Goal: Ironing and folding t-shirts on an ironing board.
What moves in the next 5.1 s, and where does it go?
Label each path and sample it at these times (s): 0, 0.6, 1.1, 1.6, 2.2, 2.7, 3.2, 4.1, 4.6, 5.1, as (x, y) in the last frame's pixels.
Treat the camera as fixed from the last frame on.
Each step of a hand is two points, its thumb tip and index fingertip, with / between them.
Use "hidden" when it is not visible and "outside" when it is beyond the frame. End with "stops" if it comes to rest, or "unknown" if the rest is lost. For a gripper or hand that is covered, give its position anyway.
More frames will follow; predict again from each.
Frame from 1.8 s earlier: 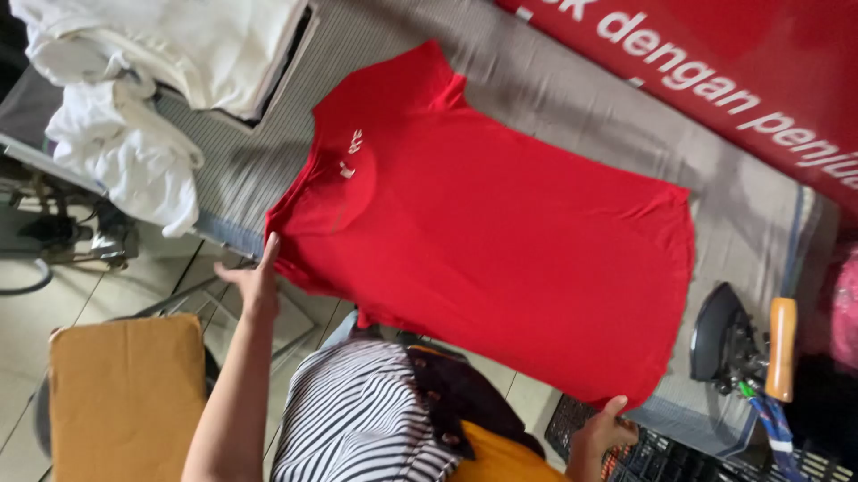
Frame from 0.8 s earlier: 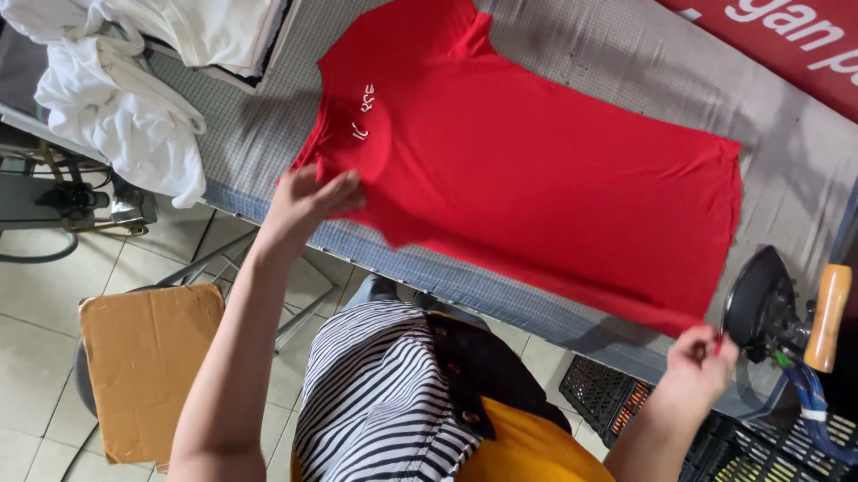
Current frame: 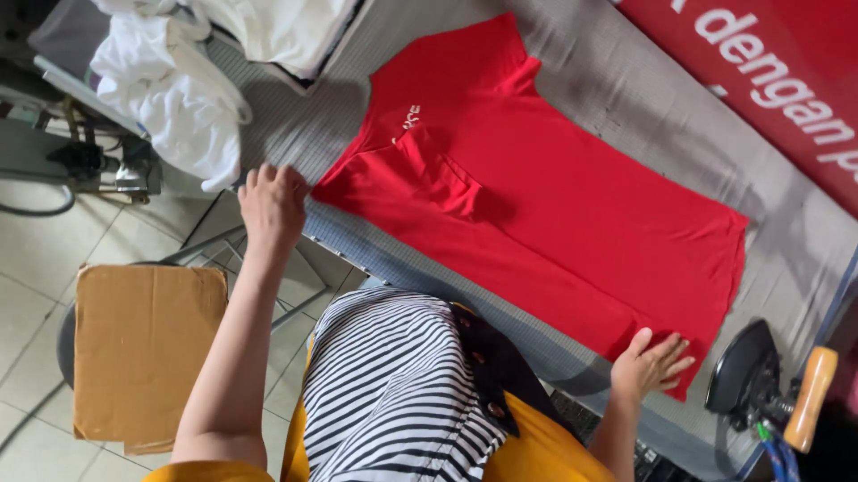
red Ducati t-shirt: (530, 214) (528, 212) (523, 214) (527, 212) (568, 231) (573, 237) (584, 215) (548, 231) (549, 227) (534, 236)
left hand: (303, 190)/(299, 185) (396, 213)/(391, 171) (405, 174)/(414, 192) (389, 176)/(383, 166) (435, 189)/(436, 153) (471, 76)/(455, 52) (511, 39)/(510, 22) (437, 104)/(420, 111) (442, 92)/(423, 73) (451, 125)/(443, 83)
right hand: (647, 329)/(680, 334) (445, 212)/(470, 186) (448, 206)/(449, 194) (433, 264)/(435, 223) (662, 356)/(697, 360) (726, 304)/(731, 301) (743, 250)/(754, 250) (571, 213)/(579, 210) (506, 171)/(525, 161) (528, 200)/(563, 171)

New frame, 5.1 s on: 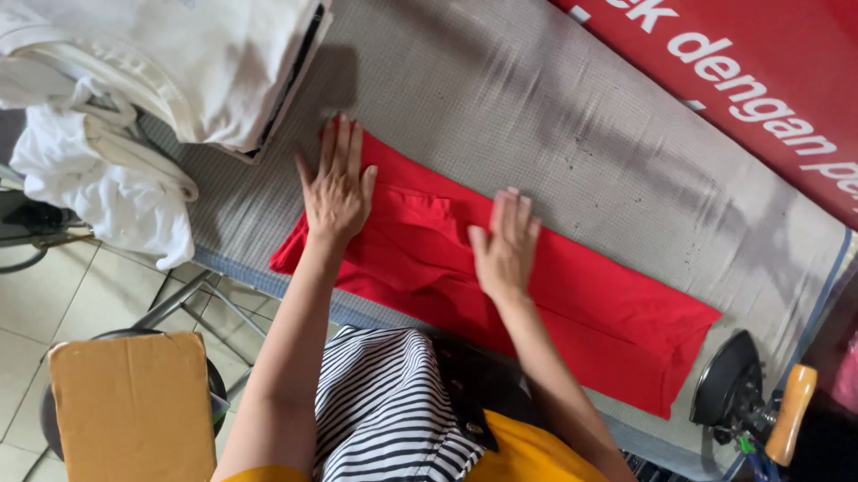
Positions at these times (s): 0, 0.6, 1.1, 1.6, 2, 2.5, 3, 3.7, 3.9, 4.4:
red Ducati t-shirt: (476, 274) (498, 281) (488, 266) (497, 269) (472, 258) (458, 247) (474, 264) (399, 217) (404, 212) (417, 214)
left hand: (373, 166)/(355, 123) (444, 217)/(435, 171) (467, 238)/(467, 192) (471, 239)/(475, 197) (469, 240)/(473, 198) (365, 165)/(346, 122) (358, 206)/(382, 169) (319, 187)/(341, 194) (320, 191)/(338, 193) (303, 199)/(297, 168)
right hand: (472, 228)/(504, 193) (666, 319)/(697, 310) (668, 335)/(696, 357) (665, 332)/(681, 330) (633, 311)/(648, 301) (644, 331)/(656, 335) (621, 329)/(635, 318) (449, 271)/(466, 250) (454, 254)/(483, 226) (458, 263)/(495, 228)

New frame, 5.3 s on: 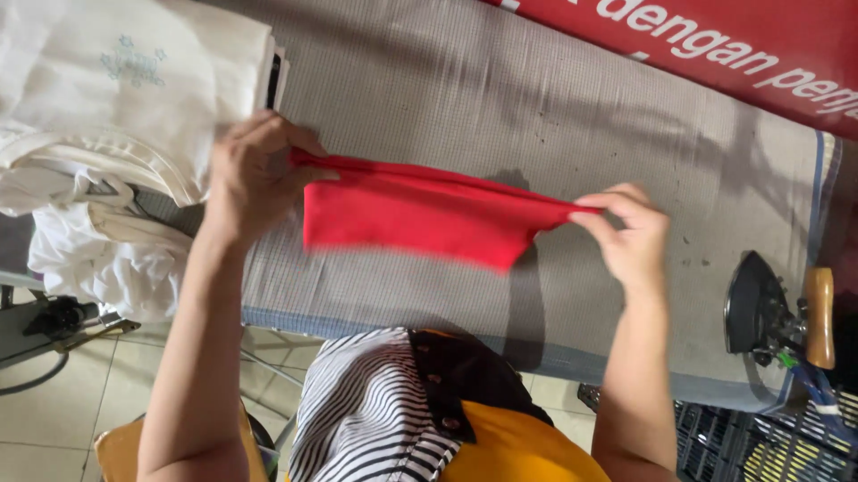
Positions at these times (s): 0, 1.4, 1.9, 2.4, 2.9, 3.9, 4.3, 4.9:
red Ducati t-shirt: (429, 208) (463, 205) (463, 205) (463, 205) (463, 205) (444, 217) (239, 178) (36, 45)
steam iron with wooden handle: (775, 311) (778, 311) (707, 278) (434, 177) (570, 208) (650, 280) stops
left hand: (328, 163)/(317, 156) (379, 259)/(351, 220) (367, 267)/(322, 232) (364, 270)/(307, 234) (360, 269)/(309, 231) (373, 230)/(376, 195) (103, 171)/(104, 149) outside
right hand: (574, 217)/(584, 204) (819, 331)/outside (723, 276)/(756, 264) (429, 164)/(437, 166) (591, 185)/(593, 202) (528, 243)/(535, 228) (380, 217)/(398, 170) (200, 133)/(239, 99)

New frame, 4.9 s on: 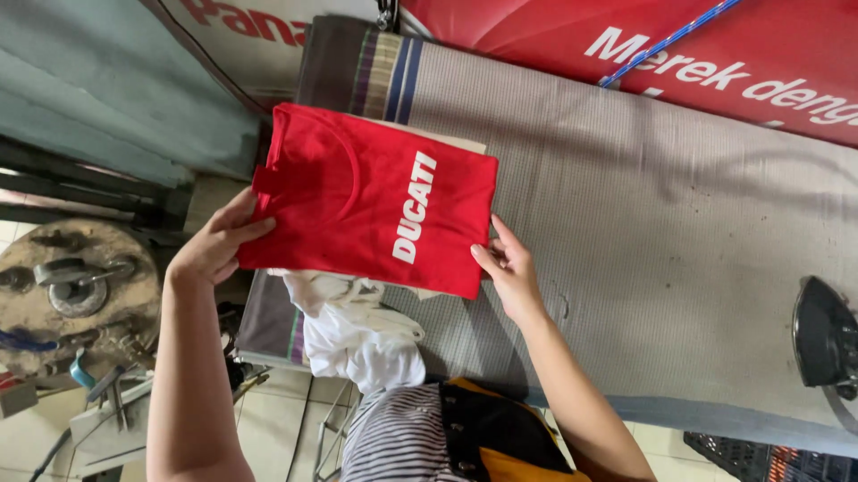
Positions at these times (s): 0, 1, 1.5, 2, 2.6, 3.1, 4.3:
red Ducati t-shirt: (373, 201) (376, 207) (375, 227) stops
left hand: (272, 223)/(271, 180) (273, 231)/(270, 206) (408, 198)/(401, 156) (476, 266)/(471, 225) (697, 446)/(681, 398) outside outside
right hand: (477, 253)/(493, 220) (463, 269)/(493, 236) (427, 204)/(445, 160) (552, 390)/(565, 351) outside outside outside

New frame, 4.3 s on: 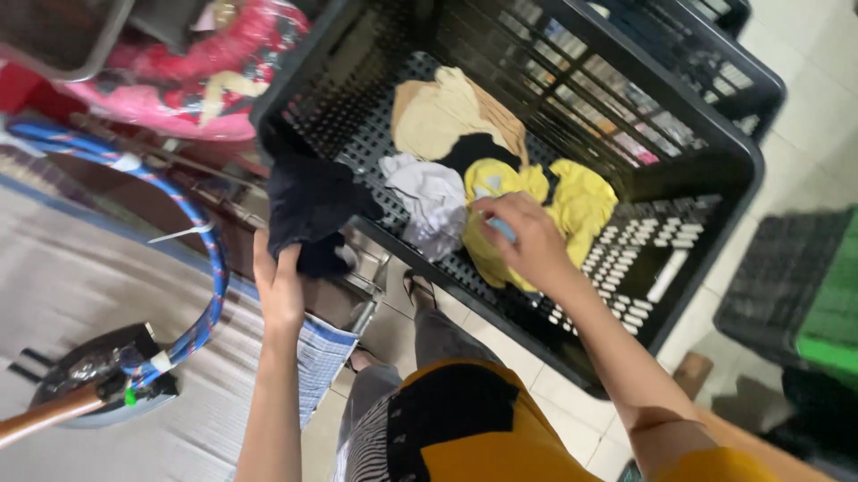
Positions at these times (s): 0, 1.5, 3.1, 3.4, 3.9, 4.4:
black t-shirt: (311, 208) outside outside outside outside hidden
left hand: (296, 241)/(288, 229) outside outside outside unknown
right hand: (483, 222)/(481, 204) outside outside outside unknown

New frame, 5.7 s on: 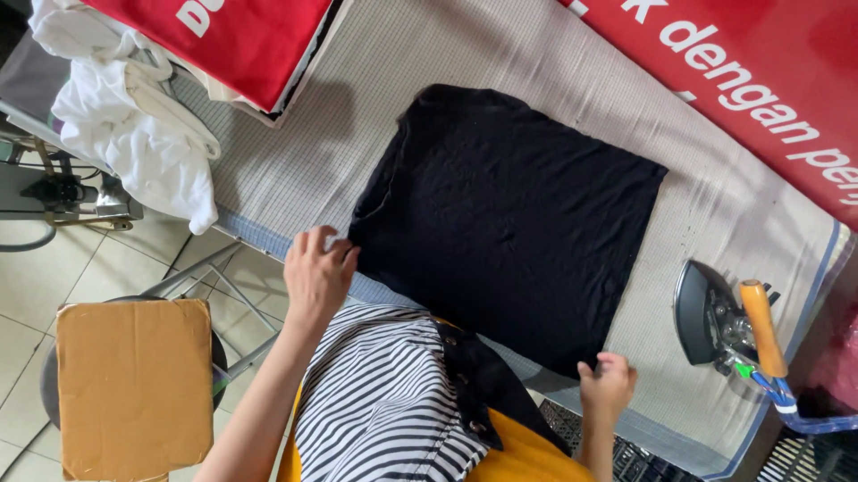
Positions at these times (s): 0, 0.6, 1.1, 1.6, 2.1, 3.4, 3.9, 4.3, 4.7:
steam iron with wooden handle: (724, 319) (724, 319) (724, 319) (724, 319) (724, 319) (708, 340) (629, 259) (530, 147) (680, 232)
black t-shirt: (507, 225) (495, 219) (485, 206) (504, 207) (516, 214) stops
left hand: (357, 253)/(355, 240) (385, 128)/(375, 111) (390, 107)/(394, 88) (429, 75)/(426, 55) (518, 107)/(511, 100) (461, 126)/(455, 76) (446, 104)/(439, 66) (439, 81)/(434, 55) (443, 86)/(439, 56)
right hand: (584, 361)/(601, 358) (447, 158)/(449, 156) (438, 113)/(444, 67) (656, 186)/(678, 185) (663, 185)/(675, 191) (731, 349)/(763, 342) (653, 258)/(697, 239) (550, 136)/(576, 120) (699, 215)/(700, 232)

